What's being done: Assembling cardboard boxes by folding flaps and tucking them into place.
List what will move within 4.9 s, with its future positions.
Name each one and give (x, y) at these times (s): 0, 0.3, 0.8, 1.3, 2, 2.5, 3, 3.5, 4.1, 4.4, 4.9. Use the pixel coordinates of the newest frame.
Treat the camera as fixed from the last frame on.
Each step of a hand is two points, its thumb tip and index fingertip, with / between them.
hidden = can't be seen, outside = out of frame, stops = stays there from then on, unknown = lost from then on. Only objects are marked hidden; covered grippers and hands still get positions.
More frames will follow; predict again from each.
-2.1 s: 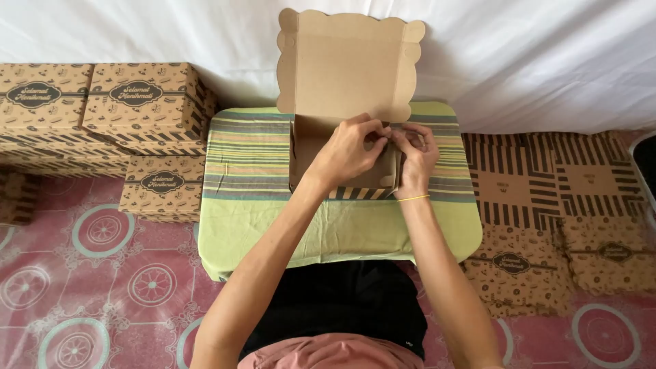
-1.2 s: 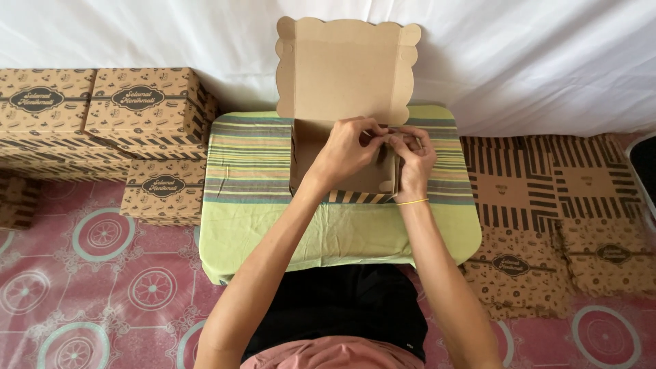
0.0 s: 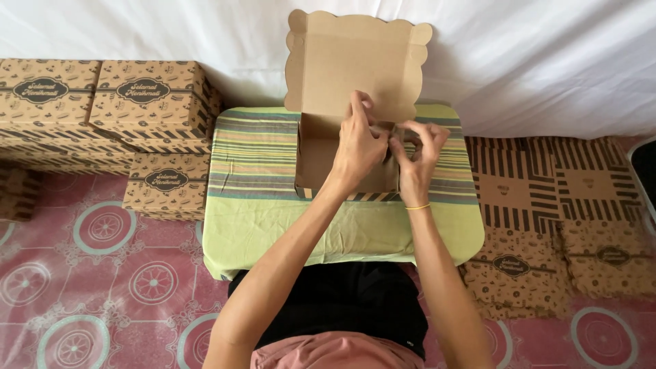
left hand: (382, 133)/(371, 103) (381, 133)/(373, 101) (376, 137)/(373, 106) (367, 127)/(360, 109) (298, 130)/(295, 116) (285, 135)/(289, 120) (298, 137)/(291, 125) (298, 139)/(292, 129) (299, 139)/(294, 129) (299, 139)/(293, 129) (286, 130)/(291, 123)
right hand: (389, 134)/(400, 125) (393, 139)/(392, 128) (387, 134)/(388, 136) (392, 133)/(389, 147) (377, 123)/(380, 110) (306, 125)/(295, 118) (304, 128)/(295, 127) (302, 131)/(294, 132) (300, 133)/(292, 133) (298, 136)/(287, 131) (308, 134)/(291, 116)

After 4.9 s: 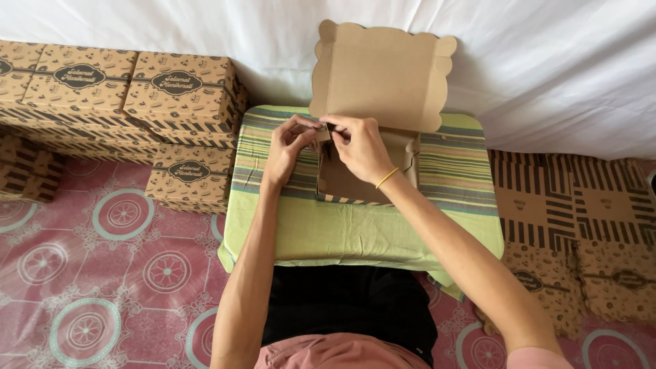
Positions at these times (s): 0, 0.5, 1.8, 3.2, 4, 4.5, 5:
patterned brown cardboard box: (374, 126) (374, 129) (369, 129) (346, 132) (364, 141) (362, 142) (366, 138)
left hand: (313, 132)/(318, 125) (323, 139)/(318, 134) (328, 152)/(325, 132) (294, 130)/(294, 112) (296, 116)/(303, 123) (309, 146)/(301, 139) (334, 210)/(333, 181)
right hand: (335, 137)/(321, 118) (335, 143)/(327, 137) (332, 142)/(319, 136) (346, 217)/(330, 177) (400, 129)/(402, 129) (399, 203)/(402, 180) (391, 205)/(393, 182)

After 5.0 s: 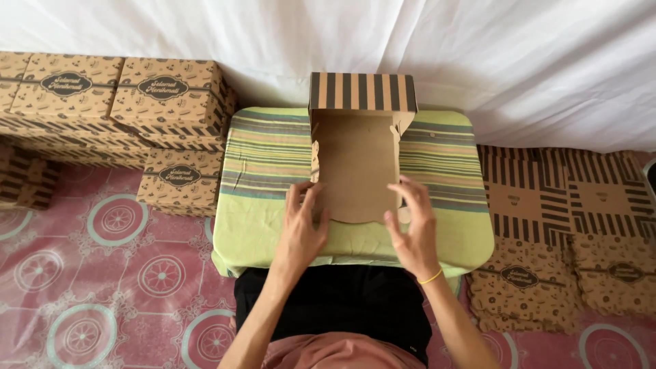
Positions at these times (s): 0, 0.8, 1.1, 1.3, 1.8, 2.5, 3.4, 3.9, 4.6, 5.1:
patterned brown cardboard box: (358, 141) (361, 140) (362, 140) (360, 140) (361, 139) (361, 134) (359, 130) stops
left hand: (327, 214)/(325, 185) (300, 214)/(316, 196) (309, 215)/(321, 211) (314, 224)/(321, 209) (313, 211)/(318, 196) (318, 191)/(315, 179) (308, 188)/(307, 179) (307, 182)/(303, 162) (308, 182)/(300, 161) (301, 181)/(295, 159)
right hand: (384, 208)/(385, 184) (413, 230)/(415, 195) (405, 219)/(400, 209) (403, 214)/(396, 209) (397, 210)/(399, 206) (400, 185)/(411, 172) (314, 194)/(306, 178) (314, 192)/(306, 181) stops

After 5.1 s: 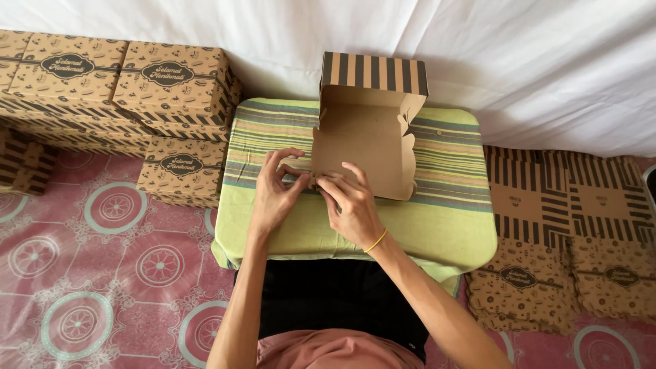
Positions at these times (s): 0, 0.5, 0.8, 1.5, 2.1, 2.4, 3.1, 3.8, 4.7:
left hand: (307, 177)/(303, 154) (319, 183)/(318, 161) (324, 185)/(322, 165) (327, 189)/(327, 186) (327, 190)/(323, 186) (378, 209)/(386, 197) (406, 200)/(409, 189) (406, 197)/(409, 189) (403, 190)/(408, 191)
right hand: (322, 188)/(315, 181) (329, 185)/(320, 180) (326, 184)/(327, 179) (327, 185)/(324, 177) (403, 188)/(412, 181) (403, 189)/(411, 182) (412, 192)/(414, 182) (405, 196)/(410, 187) (408, 200)/(411, 190)

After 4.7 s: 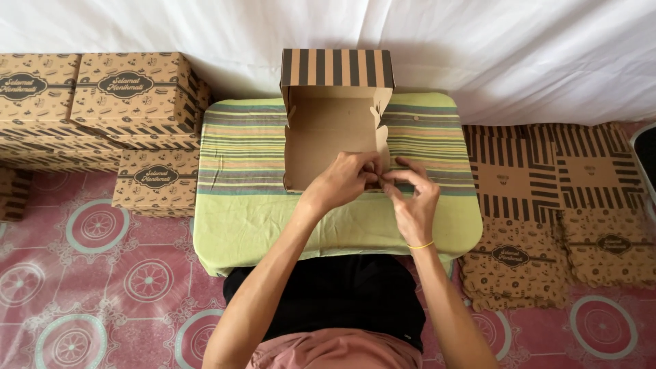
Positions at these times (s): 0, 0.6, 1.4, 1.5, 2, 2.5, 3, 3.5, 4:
patterned brown cardboard box: (336, 120) (336, 119) (335, 118) (334, 118) (335, 120) (336, 118) (353, 112) (360, 111) (341, 108)
left hand: (373, 178)/(379, 178) (380, 180)/(380, 176) (366, 179)/(377, 143) (364, 179)/(373, 146) (368, 181)/(371, 149) (303, 149)/(297, 133) (356, 194)/(356, 185) (275, 157)/(280, 134) (302, 177)/(304, 153)
right hand: (381, 187)/(383, 177) (380, 186)/(382, 177) (377, 183)/(377, 174) (377, 183)/(377, 176) (379, 187)/(374, 182) (377, 178)/(379, 185) (366, 196)/(398, 148) (422, 116)/(452, 77) (385, 126)/(391, 87)

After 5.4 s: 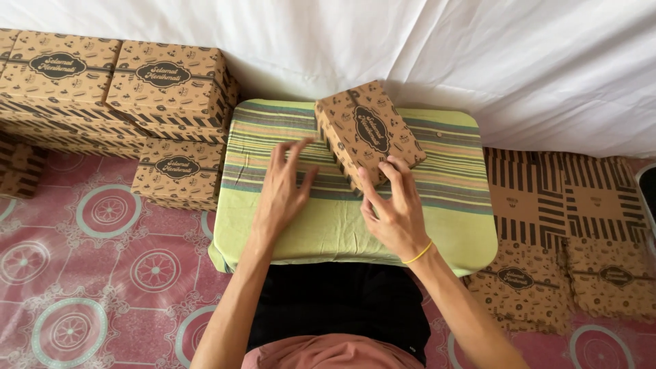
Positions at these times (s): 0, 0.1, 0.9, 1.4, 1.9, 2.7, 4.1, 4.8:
patterned brown cardboard box: (369, 133) (361, 136) (355, 139) (360, 138) (361, 139) (362, 138) (347, 137) (35, 185)
left hand: (316, 166)/(314, 137) (309, 161)/(295, 128) (303, 162)/(315, 140) (312, 163)/(320, 140) (311, 164)/(322, 144) (312, 172)/(321, 142) (345, 160)/(316, 138) (16, 211)/outside
right hand: (370, 191)/(356, 172) (378, 194)/(359, 177) (397, 183)/(385, 166) (401, 178)/(404, 164) (398, 176)/(402, 169) (394, 178)/(396, 174) (397, 182)/(407, 165) (384, 186)/(382, 181)

